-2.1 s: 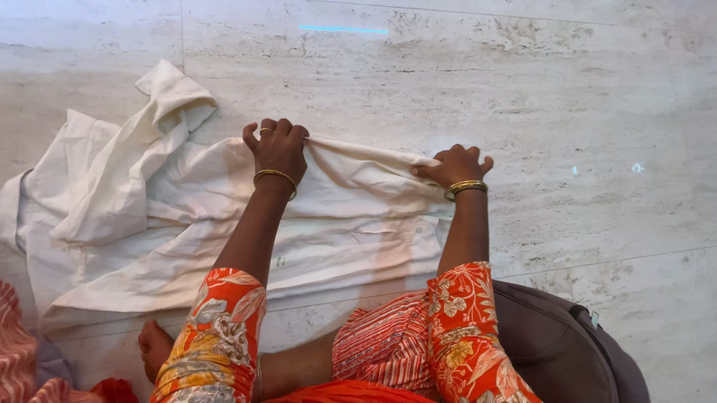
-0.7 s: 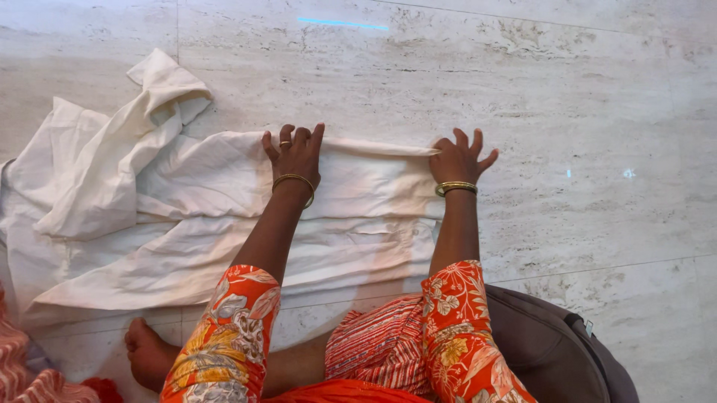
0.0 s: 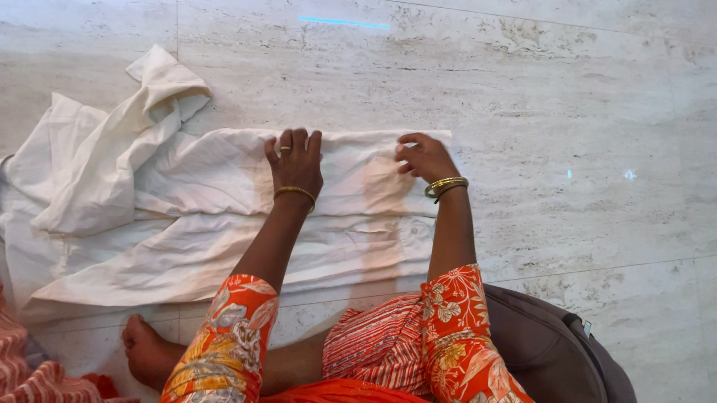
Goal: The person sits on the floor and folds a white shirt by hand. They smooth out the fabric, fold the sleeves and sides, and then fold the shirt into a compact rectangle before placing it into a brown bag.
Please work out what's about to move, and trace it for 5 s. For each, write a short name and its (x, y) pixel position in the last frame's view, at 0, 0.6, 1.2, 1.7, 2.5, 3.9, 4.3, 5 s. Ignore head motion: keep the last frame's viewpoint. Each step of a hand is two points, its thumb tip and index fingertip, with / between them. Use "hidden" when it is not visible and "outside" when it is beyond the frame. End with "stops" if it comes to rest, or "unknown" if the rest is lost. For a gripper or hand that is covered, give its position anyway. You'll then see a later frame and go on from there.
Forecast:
white shirt: (224, 210) (235, 210) (235, 212) (233, 203) (237, 222) (244, 225) (230, 225) (226, 250)
left hand: (318, 163)/(317, 140) (332, 187)/(314, 158) (221, 210)/(180, 180) (235, 212)/(200, 185) (231, 205)/(189, 182) (237, 247)/(258, 242) (219, 256)/(201, 243) (177, 263)/(221, 240)
right hand: (403, 148)/(406, 143) (363, 171)/(372, 130) (292, 193)/(290, 151) (214, 125)/(204, 100) (262, 325)/(257, 278) (269, 225)/(273, 207) (224, 253)/(221, 226) (207, 339)/(192, 288)

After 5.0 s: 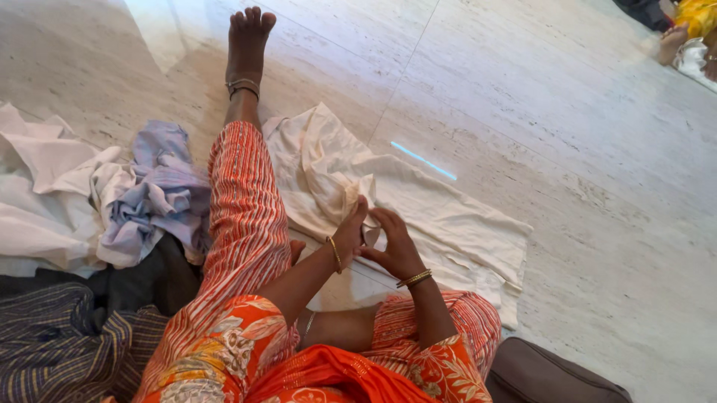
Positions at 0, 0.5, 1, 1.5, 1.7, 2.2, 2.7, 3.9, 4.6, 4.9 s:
white shirt: (394, 201) (399, 211) (396, 214) (389, 201) (389, 200) (389, 204) (388, 201) (380, 202) (377, 203) (391, 210)
left hand: (359, 197)/(373, 205) (358, 206)/(368, 213) (336, 195)/(358, 212) (320, 162)/(313, 169) (322, 165)/(315, 168) (331, 164)/(325, 154) (334, 134)/(331, 124) (331, 142)/(322, 140) (322, 133)/(309, 123) (353, 175)/(345, 160)
right hand: (358, 252)/(371, 211) (419, 237)/(412, 223) (403, 287)/(391, 283) (421, 264)/(429, 269) (439, 368)/(437, 372) outside/(434, 401) (423, 386)/(428, 385) (513, 246)/(523, 251) (515, 248)/(518, 242) (465, 241)/(476, 232)

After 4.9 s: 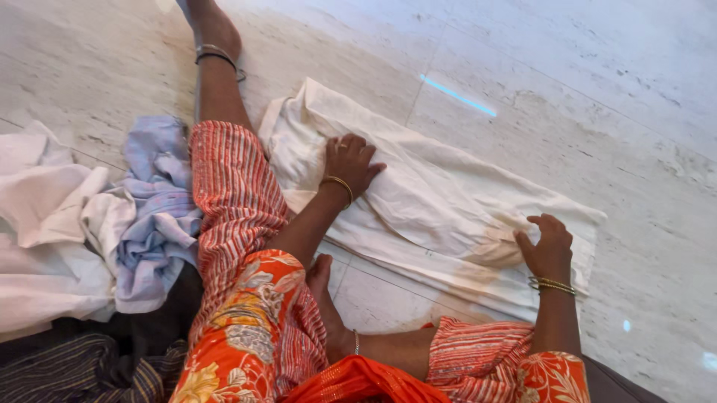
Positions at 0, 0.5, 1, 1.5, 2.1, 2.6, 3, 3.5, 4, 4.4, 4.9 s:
white shirt: (426, 201) (432, 205) (439, 210) (440, 208) (439, 210) (442, 209) (431, 206) (418, 202) (425, 199) (415, 204) (405, 194)
left hand: (380, 166)/(369, 148) (371, 172)/(364, 141) (371, 174)/(364, 143) (370, 174)/(363, 144) (373, 177)/(366, 146) (359, 162)/(347, 131) (358, 162)/(347, 130) (353, 161)/(342, 131) (356, 158)/(344, 129) (345, 174)/(334, 133) (366, 318)/(341, 307)
right hand: (517, 233)/(532, 222) (508, 241)/(524, 226) (507, 241)/(522, 227) (507, 240)/(522, 226) (512, 247)/(528, 227) (517, 248)/(533, 230) (471, 209)/(486, 194) (520, 221)/(544, 216) (533, 222)/(558, 222) (527, 249)/(554, 260) (527, 255)/(555, 258)

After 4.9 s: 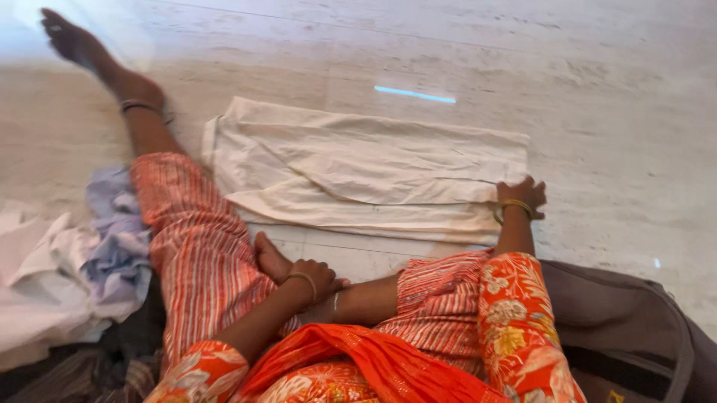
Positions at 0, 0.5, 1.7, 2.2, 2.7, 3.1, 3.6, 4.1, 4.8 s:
white shirt: (370, 170) (367, 165) (362, 170) (372, 173) (384, 178) (365, 174) (364, 167) (363, 168) (371, 167)
left hand: (347, 283)/(327, 282) (360, 285)/(338, 275) (383, 293)/(384, 286) (387, 287)/(389, 284) stops
right hand: (498, 185)/(528, 179) (486, 191)/(511, 185) (495, 182)/(509, 178) (491, 203)/(500, 177) (498, 188)/(508, 178) (435, 191)/(438, 174) (424, 185)/(424, 149) (456, 146)/(472, 131) (417, 179)/(434, 158)

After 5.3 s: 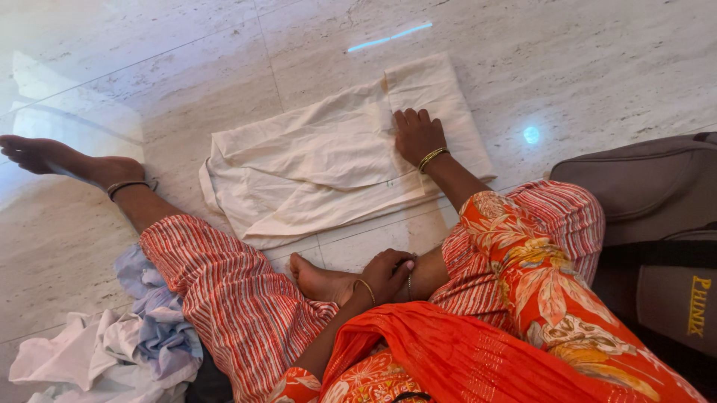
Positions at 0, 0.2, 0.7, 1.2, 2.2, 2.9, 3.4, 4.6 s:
white shirt: (345, 157) (342, 154) (344, 151) (340, 155) (342, 152) (346, 155) (373, 157) (297, 198)
left hand: (410, 264)/(412, 259) (410, 263)/(411, 258) (409, 264)/(412, 259) (408, 265)/(410, 262) (412, 262)/(414, 256) (411, 262)/(413, 256) (333, 240)/(335, 232) (348, 233)/(346, 225)
right hand: (402, 136)/(401, 114) (408, 118)/(409, 103) (407, 113)/(401, 102) (407, 115)/(406, 109) (440, 89)/(446, 87) (460, 130)/(454, 87) (506, 110)/(490, 77) (355, 186)/(363, 169)

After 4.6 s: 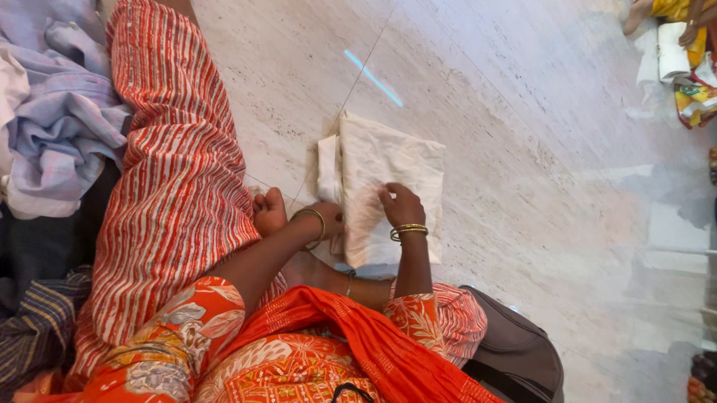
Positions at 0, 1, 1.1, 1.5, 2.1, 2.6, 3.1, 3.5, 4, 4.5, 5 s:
white shirt: (387, 179) (392, 184) (376, 187) (391, 134) (345, 135) (342, 130) (341, 142) (355, 162) (350, 157) stops
left hand: (346, 223)/(336, 212) (360, 203)/(352, 202) (343, 171)/(338, 169) (295, 144)/(299, 150) (312, 151)/(287, 121) (287, 168)/(293, 148) (320, 204)/(327, 177) (309, 184)/(323, 159) (318, 197)/(326, 166) (314, 196)/(322, 164) unknown
right hand: (377, 196)/(385, 189) (355, 176)/(359, 162) (379, 160)/(382, 150) (439, 192)/(443, 181) (359, 220)/(355, 222) (393, 187)/(403, 181) (381, 193)/(389, 177) (380, 208)/(383, 211) (415, 191)/(409, 196) (421, 182)/(420, 182) (429, 177)/(419, 175)

